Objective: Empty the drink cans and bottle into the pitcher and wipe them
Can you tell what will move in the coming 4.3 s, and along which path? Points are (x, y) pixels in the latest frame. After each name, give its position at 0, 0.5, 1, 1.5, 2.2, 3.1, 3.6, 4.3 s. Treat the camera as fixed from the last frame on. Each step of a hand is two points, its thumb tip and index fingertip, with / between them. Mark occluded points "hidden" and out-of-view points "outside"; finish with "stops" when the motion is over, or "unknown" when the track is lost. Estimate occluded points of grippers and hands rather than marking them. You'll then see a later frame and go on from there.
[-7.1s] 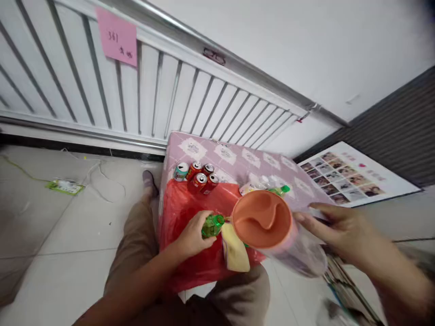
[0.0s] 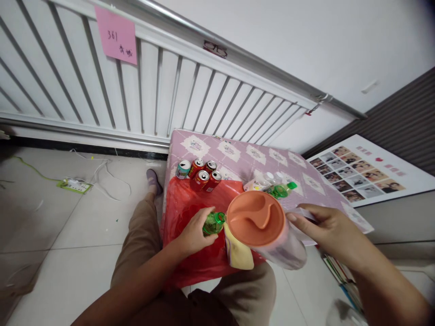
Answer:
clear pitcher with orange lid: hidden (280, 203) (249, 189) (241, 192) stops
green bottle cap: hidden (254, 242) (254, 242) (256, 243) (258, 244) (255, 226) (229, 219) (227, 218)

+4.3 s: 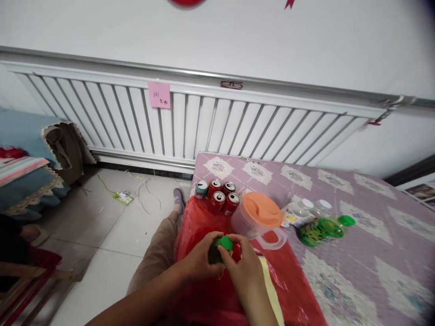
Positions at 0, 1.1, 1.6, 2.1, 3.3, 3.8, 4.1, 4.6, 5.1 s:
yellow cleaning cloth: (271, 290) (271, 290) (271, 290) (271, 290) (252, 276) (251, 267) (250, 258) (237, 250) (240, 291)
right hand: (223, 246)/(227, 239) (226, 243)/(229, 230) unknown

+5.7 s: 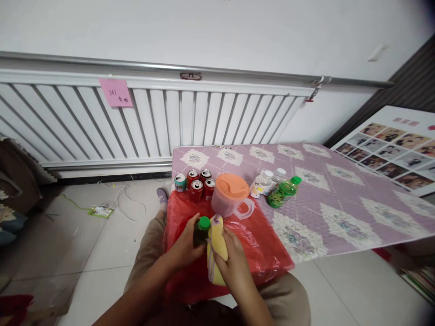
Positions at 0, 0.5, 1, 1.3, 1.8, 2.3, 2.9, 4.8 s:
yellow cleaning cloth: (217, 248) (210, 245) (230, 250) (209, 243) (224, 248) (214, 251) (210, 243) (208, 240)
left hand: (204, 244)/(199, 215) (206, 244)/(198, 215) (205, 241)/(198, 217) (209, 234)/(199, 214) (205, 242)/(202, 214) (208, 239)/(202, 214) (208, 236)/(203, 215) unknown
right hand: (219, 248)/(217, 229) (217, 255)/(212, 232) (232, 255)/(230, 235) (216, 253)/(208, 231) (229, 257)/(227, 234) (224, 263)/(214, 241) (217, 254)/(209, 233) (217, 251)/(210, 229)

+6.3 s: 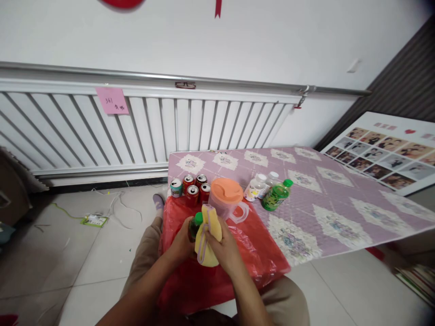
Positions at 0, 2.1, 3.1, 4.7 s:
green plastic tea bottle: (194, 229) (197, 232) (200, 237) (198, 235)
green bottle cap: (198, 218) (199, 210) (196, 207) (194, 203)
yellow cleaning cloth: (208, 236) (222, 241) (221, 272) (217, 268)
left hand: (205, 240)/(200, 219) (207, 243)/(202, 218) (203, 254)/(206, 227) (199, 248)/(199, 220)
right hand: (210, 230)/(210, 215) (218, 236)/(218, 231) (214, 241)/(205, 237) (215, 242)/(209, 235)

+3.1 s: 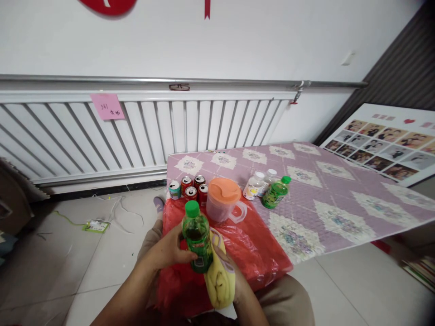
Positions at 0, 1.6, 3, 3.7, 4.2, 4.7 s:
green plastic tea bottle: (197, 239) (195, 236) (192, 232) (192, 230) (189, 226) (187, 222)
green bottle cap: (192, 208) (190, 205) (185, 201) (204, 215) (199, 211) (195, 207)
yellow cleaning cloth: (220, 273) (216, 270) (216, 265) (213, 234) (195, 244) (189, 250)
left hand: (199, 256)/(203, 228) (196, 250)/(196, 222) (201, 244)/(191, 212) (199, 239)/(188, 216) unknown
right hand: (212, 242)/(204, 239) (213, 243)/(207, 236) (212, 237)/(202, 235) (212, 226)/(214, 214) (197, 254)/(198, 226) (203, 255)/(191, 237)

